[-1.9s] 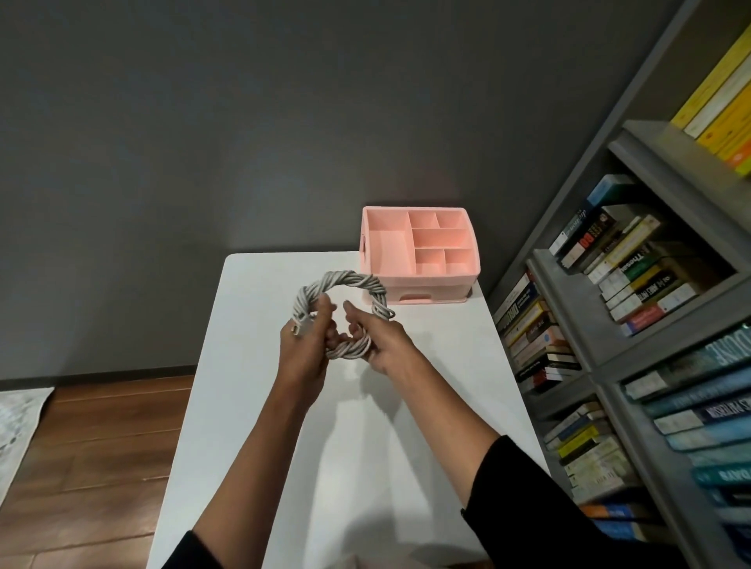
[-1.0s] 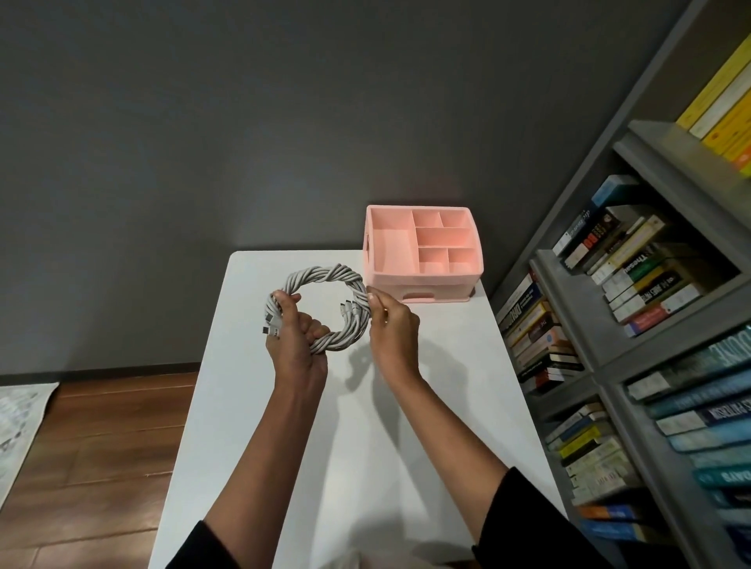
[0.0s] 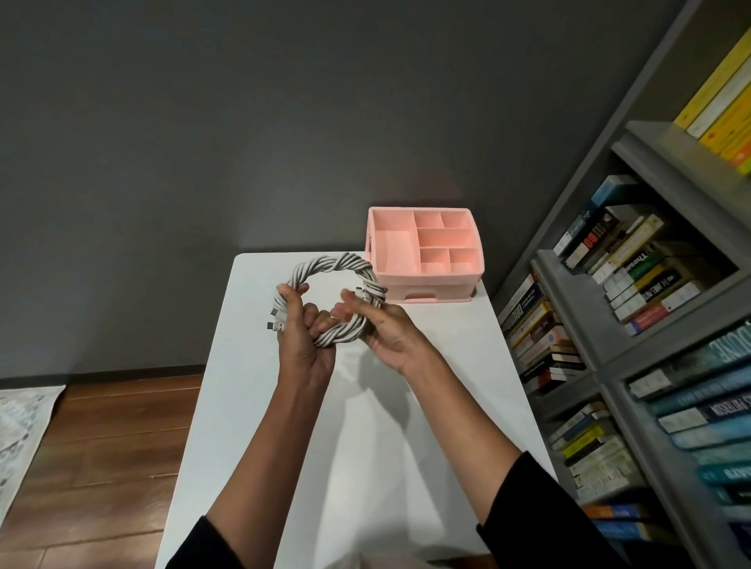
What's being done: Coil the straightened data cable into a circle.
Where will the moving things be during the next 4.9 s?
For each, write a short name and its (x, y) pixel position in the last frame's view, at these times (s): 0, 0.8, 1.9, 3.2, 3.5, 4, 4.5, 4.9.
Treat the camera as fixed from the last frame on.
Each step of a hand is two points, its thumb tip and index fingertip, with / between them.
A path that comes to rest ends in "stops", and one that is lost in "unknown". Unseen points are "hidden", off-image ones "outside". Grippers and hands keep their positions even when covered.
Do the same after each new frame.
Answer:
coiled gray data cable: (329, 299) (364, 316) (348, 334) (391, 305) (388, 311) (382, 313) (372, 311) (360, 314)
left hand: (285, 282)/(306, 289) (355, 303)/(352, 316) (296, 280)/(330, 318) (366, 346)/(380, 361) (363, 350)/(366, 337) (364, 343)/(371, 330) (337, 298)/(364, 323) (297, 289)/(330, 328)
right hand: (343, 294)/(340, 295) (378, 310)/(381, 312) (369, 324)/(373, 324) (408, 300)/(415, 299) (398, 314)/(407, 315) (391, 319)/(400, 319) (380, 310)/(387, 311) (365, 313)/(376, 316)

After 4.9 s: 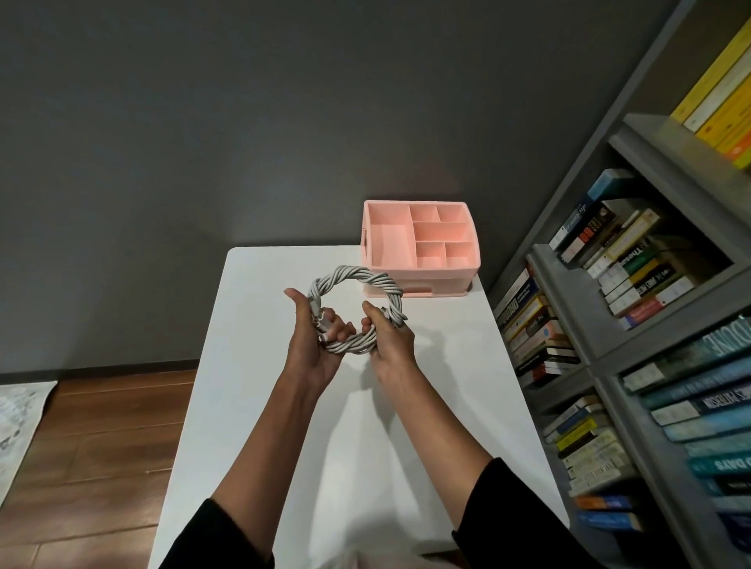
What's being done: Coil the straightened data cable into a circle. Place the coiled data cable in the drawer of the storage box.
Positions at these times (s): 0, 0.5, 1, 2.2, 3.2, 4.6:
coiled gray data cable: (356, 309) (357, 314) (348, 332) (326, 349) (327, 371) (325, 391)
left hand: (291, 284)/(324, 323) (333, 295)/(342, 320) (283, 302)/(312, 344) (273, 323)/(301, 345) (288, 342)/(312, 365) (311, 308)/(301, 321)
right hand: (360, 308)/(371, 310) (365, 305)/(376, 309) (354, 334)/(361, 343) (342, 339)/(344, 341) (360, 332)/(351, 368) (408, 305)/(401, 322)

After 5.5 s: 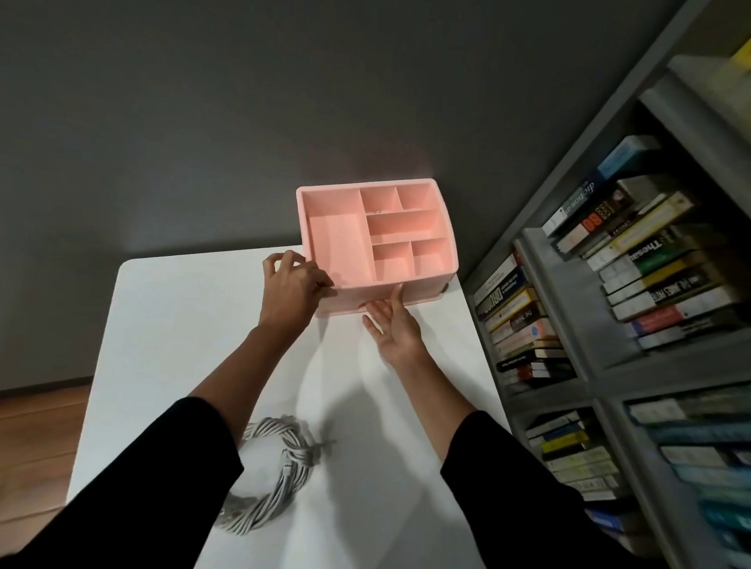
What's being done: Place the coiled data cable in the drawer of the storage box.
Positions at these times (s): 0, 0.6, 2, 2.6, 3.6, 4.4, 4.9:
coiled gray data cable: (261, 474) (261, 474) (246, 483) (246, 471) (396, 328) (400, 321) (400, 321)
translucent plastic drawer: (378, 300) (383, 303) (394, 338) (394, 338) (394, 338) (394, 335) (388, 314)
left hand: (326, 286)/(326, 286) (328, 280)/(329, 280) (237, 442)/(174, 443) (252, 476)/(229, 480) (381, 341)/(344, 327) (315, 267)/(301, 224) (315, 267)/(308, 227)
right hand: (394, 283)/(377, 296) (393, 288)/(381, 303) (257, 464)/(315, 433) (272, 453)/(304, 427) (397, 333)/(412, 330) (403, 354)/(390, 365) (393, 307)/(383, 319)

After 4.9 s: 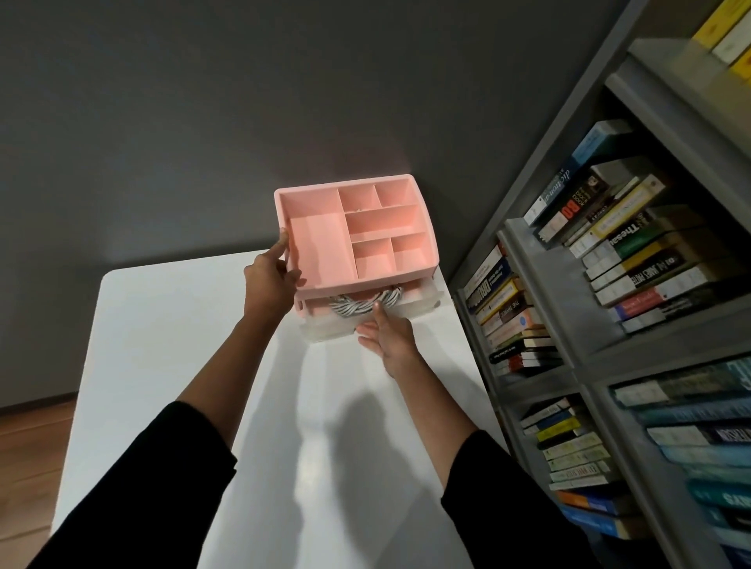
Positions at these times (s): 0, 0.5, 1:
translucent plastic drawer: (370, 311) (365, 296) (364, 297)
right hand: (374, 304)/(364, 316) (356, 295)/(359, 307) (348, 299)/(343, 312)

